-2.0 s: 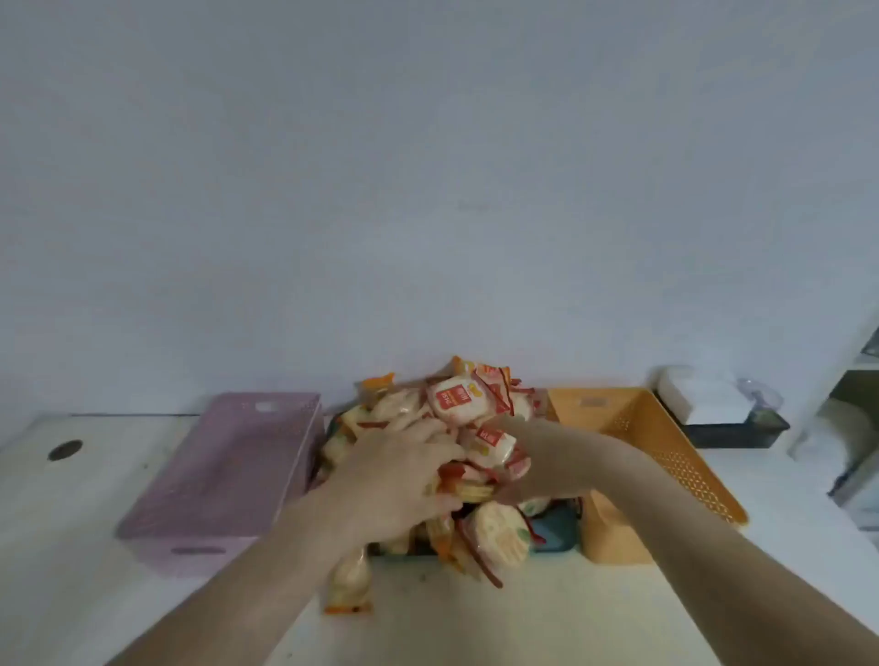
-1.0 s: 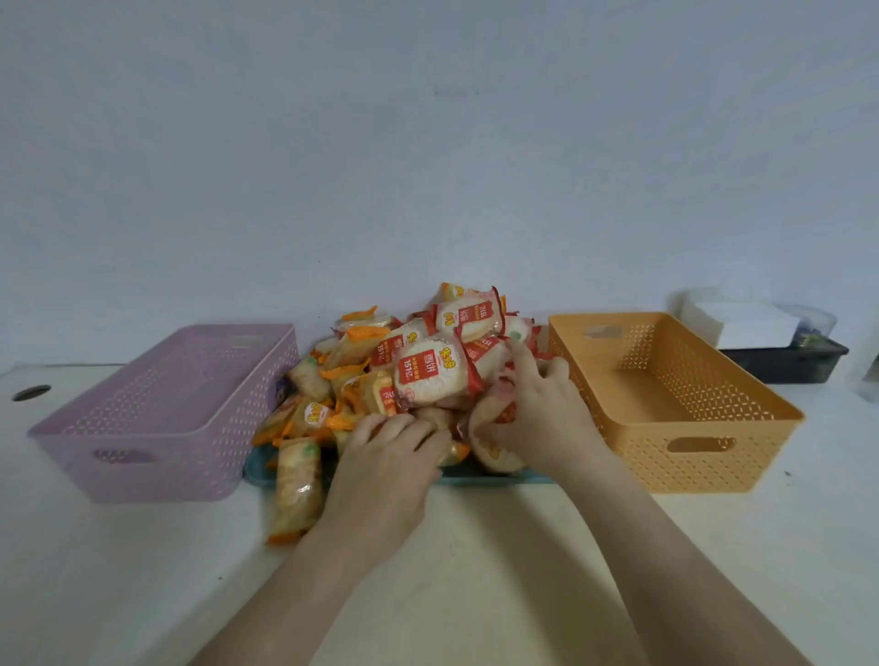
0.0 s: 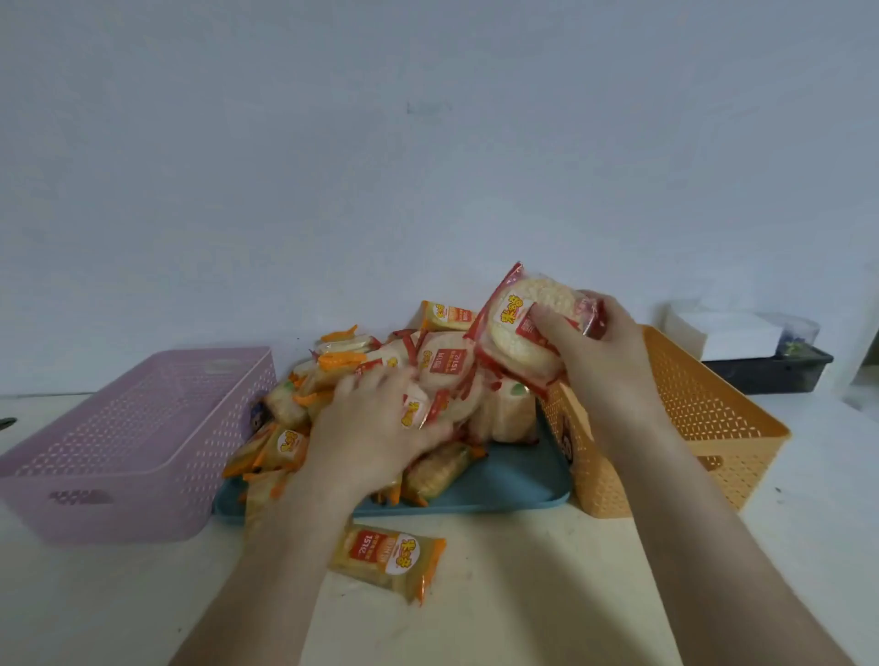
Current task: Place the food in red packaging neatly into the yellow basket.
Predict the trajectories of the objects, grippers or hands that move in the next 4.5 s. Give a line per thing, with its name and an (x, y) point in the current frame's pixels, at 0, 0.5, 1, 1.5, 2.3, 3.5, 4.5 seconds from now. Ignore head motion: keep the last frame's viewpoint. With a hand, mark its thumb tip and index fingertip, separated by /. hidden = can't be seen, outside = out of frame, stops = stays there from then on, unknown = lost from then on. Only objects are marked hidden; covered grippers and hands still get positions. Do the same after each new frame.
bunch of red rice cracker packets: (533, 327) (463, 363) (476, 322) (415, 349) (628, 413) stops
bunch of red rice cracker packets: (429, 398) (403, 365) (358, 334) (359, 359) (589, 405) hidden hidden
stack of red rice cracker packets: hidden hidden hidden hidden (482, 369) (476, 343) (612, 375)
handful of red rice cracker packets: hidden hidden hidden hidden hidden (435, 439) (471, 392)
left hand: (445, 414)/(420, 359) (411, 362)/(426, 342) (334, 316)/(346, 309) (381, 341)/(362, 319) (458, 413)/(468, 411) (450, 309)/(433, 287) (466, 366)/(462, 373)
right hand: (530, 306)/(549, 295) (450, 356)/(476, 346) (499, 306)/(492, 306) (418, 338)/(439, 332) (488, 389)/(498, 344) (476, 302)/(505, 266) (456, 426)/(519, 360)

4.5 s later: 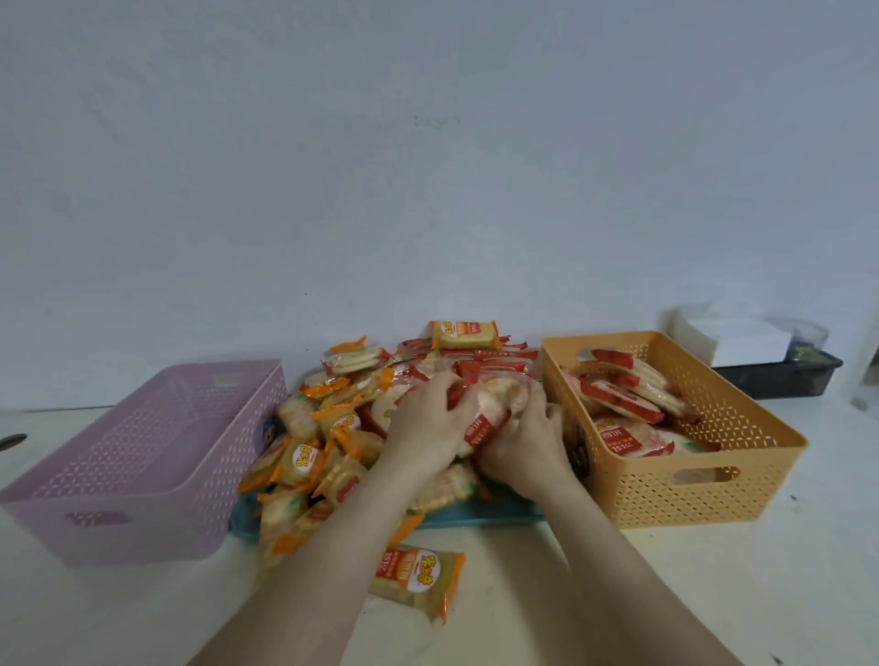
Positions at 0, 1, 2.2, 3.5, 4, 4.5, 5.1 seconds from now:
yellow plastic basket: (663, 430) (663, 430) (570, 475) (619, 520) stops
handful of red rice cracker packets: (488, 408) (676, 279) (555, 506) (625, 518) (612, 549) (638, 565) (638, 565)
red rice cracker packet: hidden hidden (604, 450) (604, 450) (604, 450) (587, 482) (583, 491)
left hand: (480, 381)/(475, 387) (670, 307)/(644, 264) (477, 455)/(485, 433) (529, 467)/(538, 445) (577, 482)/(514, 523) (550, 465)/(546, 435) (573, 480)/(569, 488)
right hand: (470, 440)/(531, 372) (686, 315)/(688, 230) (544, 487)/(541, 445) (577, 488)/(573, 465) (574, 465)/(597, 488) (558, 432)/(543, 379) (567, 469)/(557, 445)

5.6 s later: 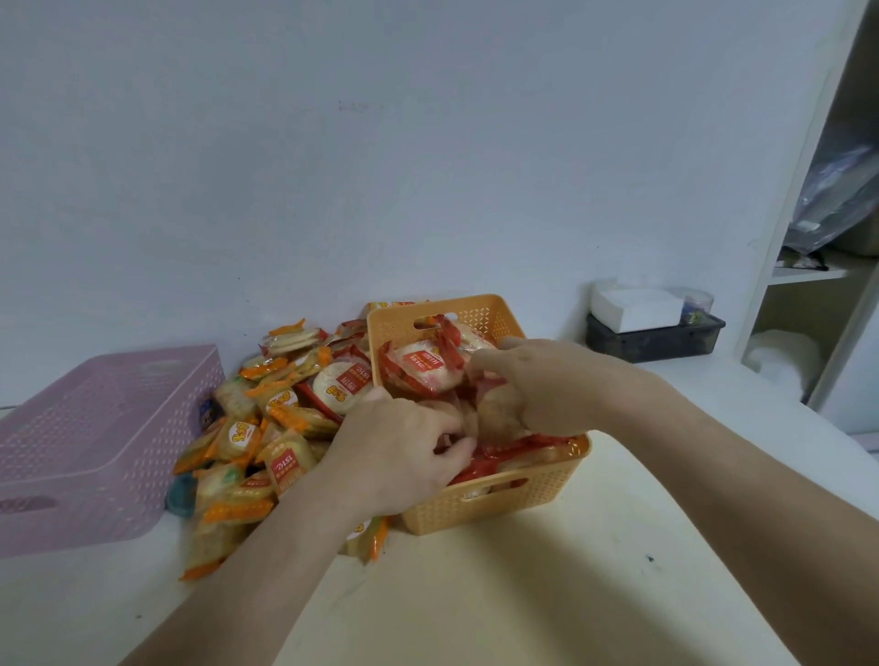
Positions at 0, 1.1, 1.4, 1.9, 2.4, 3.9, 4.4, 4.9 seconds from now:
red rice cracker packet: (497, 412) (510, 442) (510, 442) (510, 442) hidden hidden hidden hidden
red rice cracker packet: (423, 365) (424, 368) (416, 362) (416, 363) (416, 363) (429, 377) (430, 351) (450, 423)
red rice cracker packet: hidden (476, 361) (476, 361) (476, 361) (476, 361) (477, 374) (487, 369) (497, 395)
left hand: (480, 425)/(460, 446) (430, 408)/(435, 404) (441, 424)/(438, 396) (456, 414)/(436, 427) (467, 415)/(449, 436) (431, 348)/(411, 362) (419, 353)/(417, 304) (451, 416)/(472, 386)
right hand: (502, 399)/(465, 373) (477, 403)/(474, 411) (456, 414)/(458, 401) (475, 379)/(469, 342) (462, 440)/(459, 427) (493, 360)/(453, 325) (486, 350)/(492, 346) (452, 360)/(500, 367)

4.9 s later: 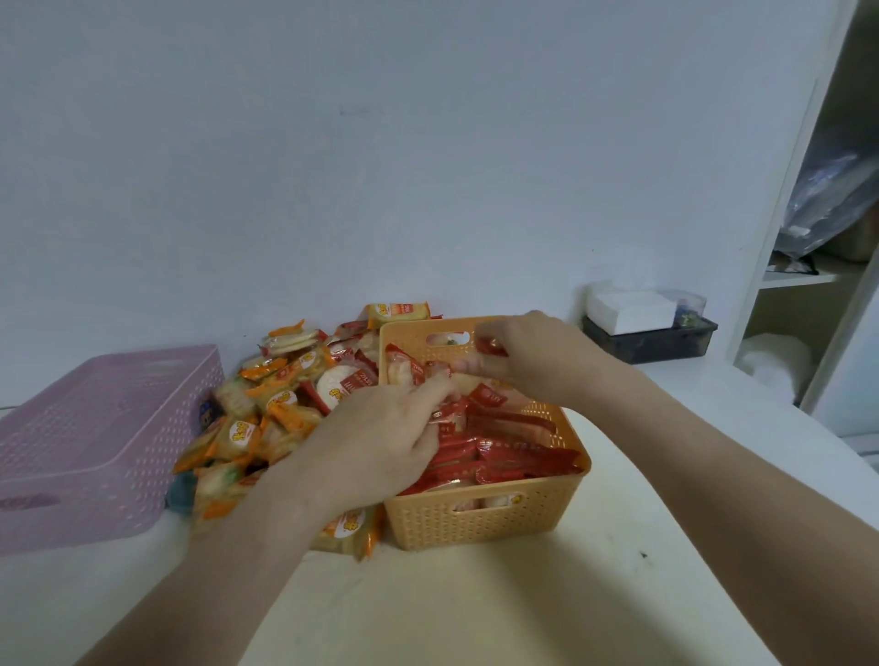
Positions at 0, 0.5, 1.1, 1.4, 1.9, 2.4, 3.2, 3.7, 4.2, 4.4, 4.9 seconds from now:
red rice cracker packet: (446, 419) (454, 441) hidden hidden hidden hidden hidden hidden hidden hidden hidden
red rice cracker packet: (492, 391) (491, 412) hidden hidden hidden hidden hidden hidden hidden hidden hidden
red rice cracker packet: (402, 368) (402, 368) (402, 368) (402, 368) (402, 368) (424, 385) (427, 384) (445, 412) hidden hidden hidden
red rice cracker packet: hidden hidden hidden hidden hidden hidden hidden hidden (462, 404) (457, 391) (442, 360)
left hand: (447, 414)/(468, 384) (490, 443)/(454, 440) (477, 418)/(452, 439) (464, 418)/(448, 443) (444, 400)/(447, 417) (418, 402)/(407, 377) (447, 404)/(450, 344) (450, 405)/(446, 402) (469, 418)/(457, 413) (470, 413)/(456, 409) (444, 388)/(446, 403)
right hand: (448, 359)/(495, 367) (490, 446)/(478, 420) (478, 411)/(490, 425) (467, 415)/(492, 441) (463, 417)/(463, 391) (474, 395)/(431, 386) (483, 374)/(478, 375) (454, 397)/(492, 420) (465, 377)/(489, 412) (471, 384)/(442, 379) (446, 356)/(444, 343)

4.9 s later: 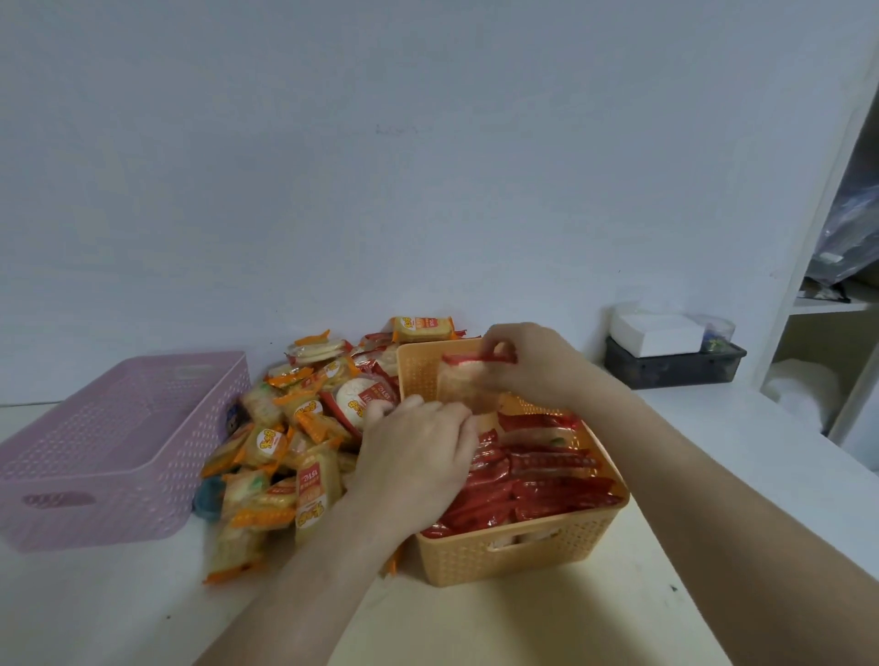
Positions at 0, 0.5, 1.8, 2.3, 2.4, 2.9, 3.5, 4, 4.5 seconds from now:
red rice cracker packet: (471, 379) (475, 425) hidden hidden hidden hidden hidden hidden hidden
red rice cracker packet: (316, 349) (316, 349) (316, 349) (285, 331) (283, 336) (331, 340) (367, 277) (442, 326) (498, 326)
pair of red rice cracker packets: (363, 401) (363, 401) (360, 382) (371, 378) (383, 381) (389, 375) (464, 314) (470, 380) (478, 401)
left hand: (476, 408)/(475, 423) (461, 407)/(468, 384) (360, 410)/(357, 375) (298, 350)/(299, 362) (328, 339)/(320, 351) (336, 351)/(324, 341) (359, 292)/(351, 239) (440, 327)/(438, 291) (505, 345)/(487, 297)
right hand: (475, 375)/(473, 361) (465, 428)/(457, 392) (387, 403)/(394, 385) (384, 401)/(385, 369) (376, 382)/(386, 361) (381, 363)/(373, 353) (475, 306)/(469, 300) (479, 399)/(462, 340) (505, 342)/(505, 334)

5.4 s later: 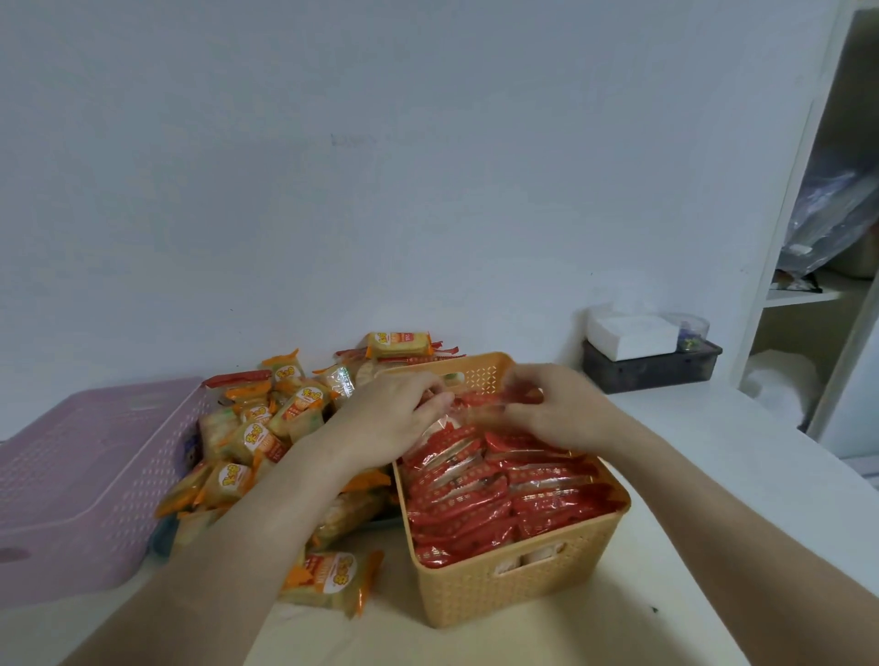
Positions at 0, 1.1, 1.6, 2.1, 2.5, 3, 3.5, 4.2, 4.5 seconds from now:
red rice cracker packet: (488, 409) (496, 456) (511, 463) (511, 463) (511, 463) (511, 463) hidden hidden hidden
pair of red rice cracker packets: (439, 437) (431, 465) (422, 449) (422, 449) (422, 449) (422, 449) hidden hidden hidden
red rice cracker packet: hidden hidden hidden (369, 358) (361, 295) (402, 345) (491, 402) (490, 468) (496, 468)
red rice cracker packet: hidden hidden (426, 368) (434, 364) (432, 330) (421, 423) (430, 438) (437, 457) (434, 457)
left hand: (454, 391)/(451, 398) (453, 435)/(435, 454) (360, 367)/(374, 371) (383, 366)/(362, 346) (316, 286)/(319, 280) (372, 328)/(383, 323) (458, 430)/(453, 416) (459, 435)/(448, 419) (460, 444)/(447, 426)
right hand: (493, 411)/(499, 407) (474, 409)/(497, 458) (449, 345)/(459, 341) (446, 371)/(438, 318) (457, 332)/(447, 313) (429, 383)/(436, 365) (490, 390)/(487, 388) (459, 421)/(497, 457) (472, 414)/(491, 449)

